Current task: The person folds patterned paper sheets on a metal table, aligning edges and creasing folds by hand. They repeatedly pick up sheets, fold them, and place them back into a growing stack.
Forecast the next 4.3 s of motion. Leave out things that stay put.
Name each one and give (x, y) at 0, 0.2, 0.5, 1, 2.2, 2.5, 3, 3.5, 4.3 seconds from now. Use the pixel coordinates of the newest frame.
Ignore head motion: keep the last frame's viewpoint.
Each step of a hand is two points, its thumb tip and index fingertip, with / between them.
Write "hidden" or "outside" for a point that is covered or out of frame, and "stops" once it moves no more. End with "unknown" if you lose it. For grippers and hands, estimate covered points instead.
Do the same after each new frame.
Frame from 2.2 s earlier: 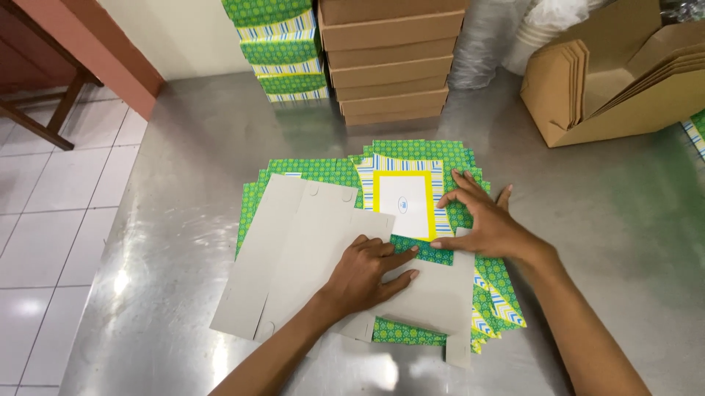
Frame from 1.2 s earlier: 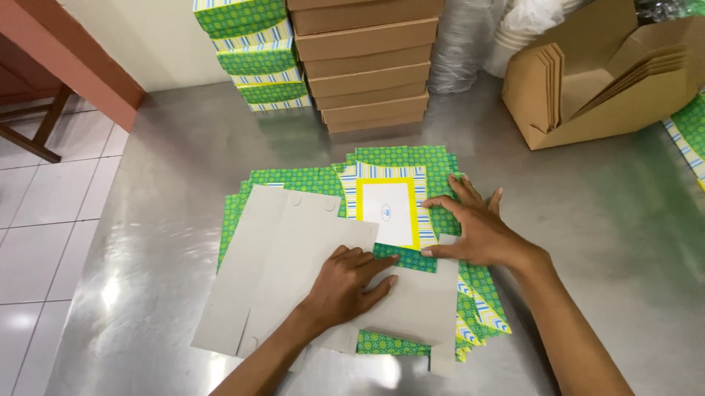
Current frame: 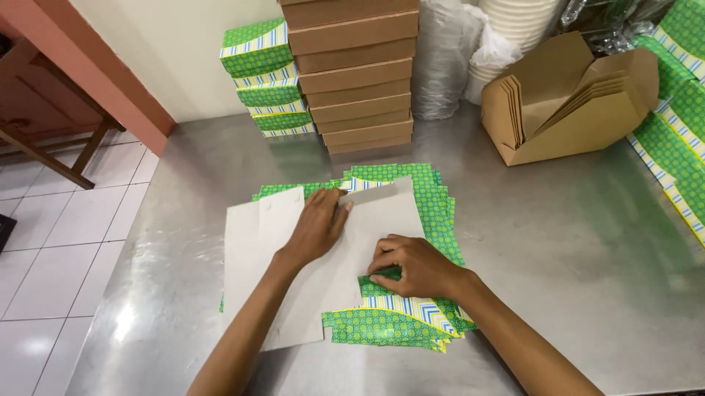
green patterned box blank with grey back: (322, 259) (307, 237) (302, 220) (347, 261) (345, 266) stops
left hand: (348, 209)/(347, 204) (346, 192)/(343, 190) (361, 202)/(360, 202) (377, 289)/(382, 283) (394, 281)/(386, 238) (393, 280)/(387, 238) (389, 272)/(386, 239) stops
right hand: (373, 280)/(372, 276) (369, 275)/(367, 273) (373, 258)/(367, 250) (406, 220)/(398, 216) (413, 285)/(417, 202) (407, 290)/(413, 204) (379, 293)/(394, 207) (405, 293)/(409, 207) (404, 293)/(412, 209)

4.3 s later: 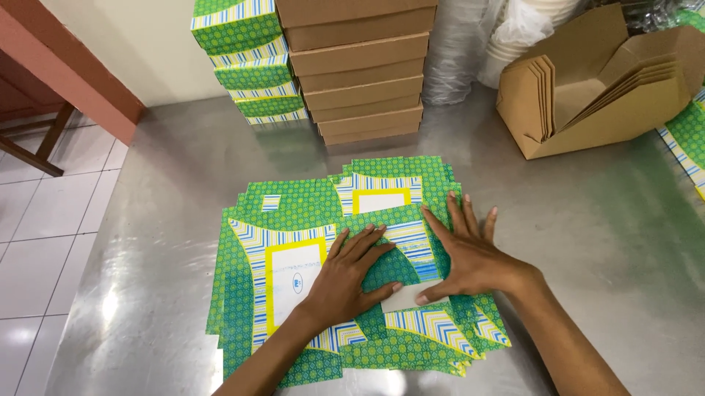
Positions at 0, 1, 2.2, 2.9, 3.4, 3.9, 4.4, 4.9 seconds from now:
left hand: (400, 285)/(396, 246) (392, 247)/(366, 209) (390, 244)/(383, 218) (397, 253)/(387, 253) stops
right hand: (416, 307)/(422, 208) (391, 319)/(395, 230) (424, 230)/(420, 225) (421, 227)/(431, 209) (375, 234)/(396, 184) (385, 231)/(400, 174) (413, 226)/(415, 169) (394, 231)/(416, 164)

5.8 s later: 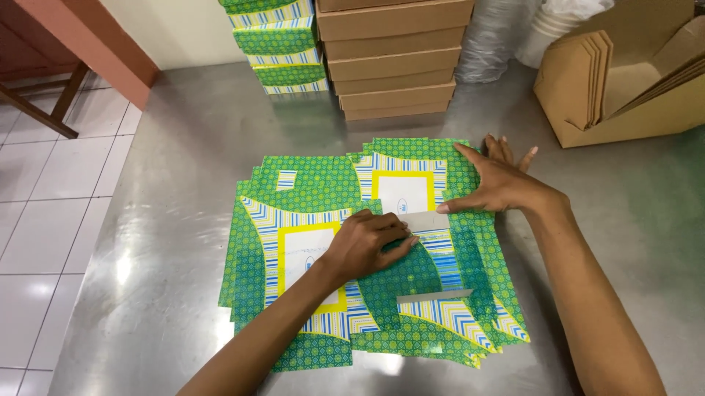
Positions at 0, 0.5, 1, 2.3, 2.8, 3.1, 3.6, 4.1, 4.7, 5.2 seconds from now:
green patterned box blank with grey back: (360, 263) (361, 263) (363, 262) (305, 247) (376, 228) (378, 237) (367, 245) (371, 248) (370, 253) (363, 247)
left hand: (414, 239)/(409, 239) (414, 238)/(409, 239) (414, 236)/(408, 236) (351, 203)/(366, 196) (407, 287)/(420, 288) (399, 305)/(408, 316) (407, 282)/(411, 293) (408, 313)/(419, 266) (393, 311)/(400, 270) (382, 278)/(385, 272)
right hand: (439, 212)/(458, 143) (425, 215)/(447, 144) (393, 215)/(414, 160) (374, 284)/(363, 267) (406, 209)/(399, 207) (493, 152)/(447, 176) (436, 221)/(429, 220) (433, 225)/(424, 195) (416, 229)/(408, 198) (413, 240)/(402, 229)

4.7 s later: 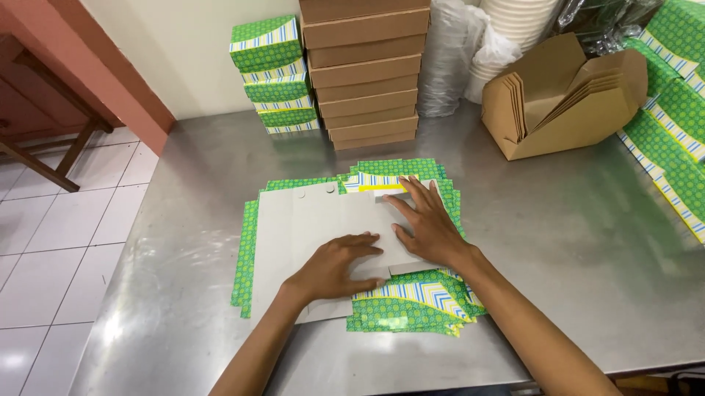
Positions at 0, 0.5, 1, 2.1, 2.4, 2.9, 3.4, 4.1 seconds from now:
green patterned box blank with grey back: (358, 244) (352, 241) (366, 242) (374, 242) stops
left hand: (379, 284)/(383, 254) (369, 261)/(371, 256) (386, 272)/(392, 267) (374, 253)/(367, 218) stops
right hand: (395, 226)/(386, 201) (393, 234)/(384, 227) (410, 242)/(398, 230) (390, 306)/(372, 271) (385, 304)/(370, 274) (410, 283)/(401, 272) (389, 317)/(367, 280) (411, 278)/(399, 267)

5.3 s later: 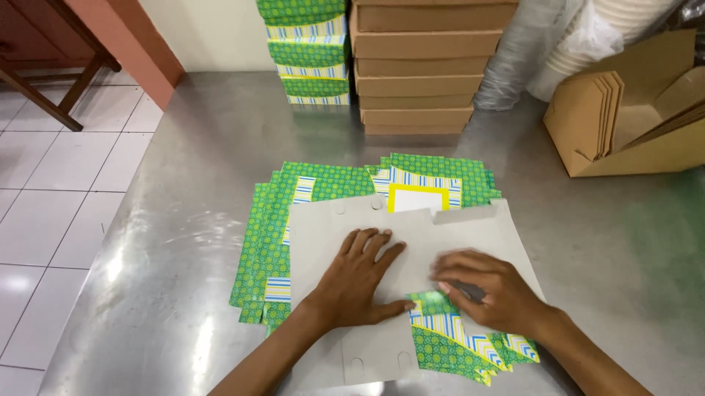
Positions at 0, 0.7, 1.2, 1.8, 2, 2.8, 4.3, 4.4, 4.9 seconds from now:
green patterned box blank with grey back: (409, 277) (410, 291) (410, 292) (408, 296) stops
left hand: (413, 307)/(403, 246) (412, 330)/(410, 262) (412, 286)/(400, 228) (409, 288)/(407, 245) stops
right hand: (442, 288)/(431, 280) (416, 239)/(407, 223) (424, 242)/(414, 230) (420, 256)/(422, 257) (424, 256)/(422, 259) (419, 253)/(417, 257) (410, 276)/(395, 265) (410, 277)/(395, 264) (444, 294)/(436, 252)

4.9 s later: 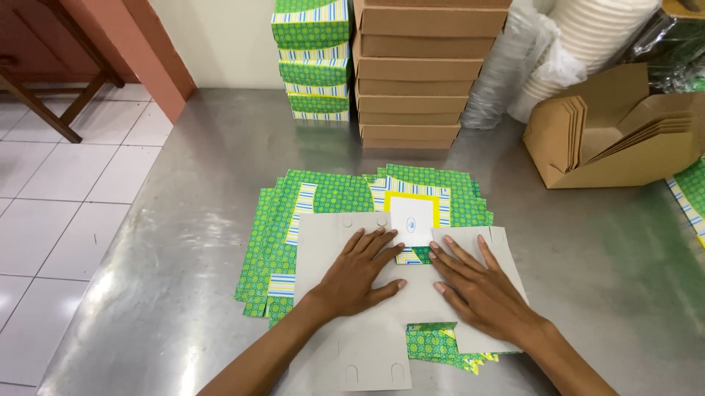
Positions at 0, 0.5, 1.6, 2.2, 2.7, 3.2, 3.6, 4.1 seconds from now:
green patterned box blank with grey back: (404, 294) (404, 295) (402, 293) (451, 260) (429, 251) (412, 260) (412, 270) (410, 271)
left hand: (404, 283)/(405, 246) (403, 283)/(403, 246) (399, 281)/(407, 250) (398, 272)/(425, 283) (434, 302)/(477, 313) (413, 274)/(430, 254) (404, 274)/(402, 222) (404, 276)/(409, 243)
right hand: (436, 289)/(428, 251) (410, 295)/(397, 257) (448, 340)/(431, 325) (491, 212)/(481, 201) (437, 201)/(432, 185) (433, 216)/(428, 208) (421, 229)/(419, 229) (412, 242)/(414, 244)

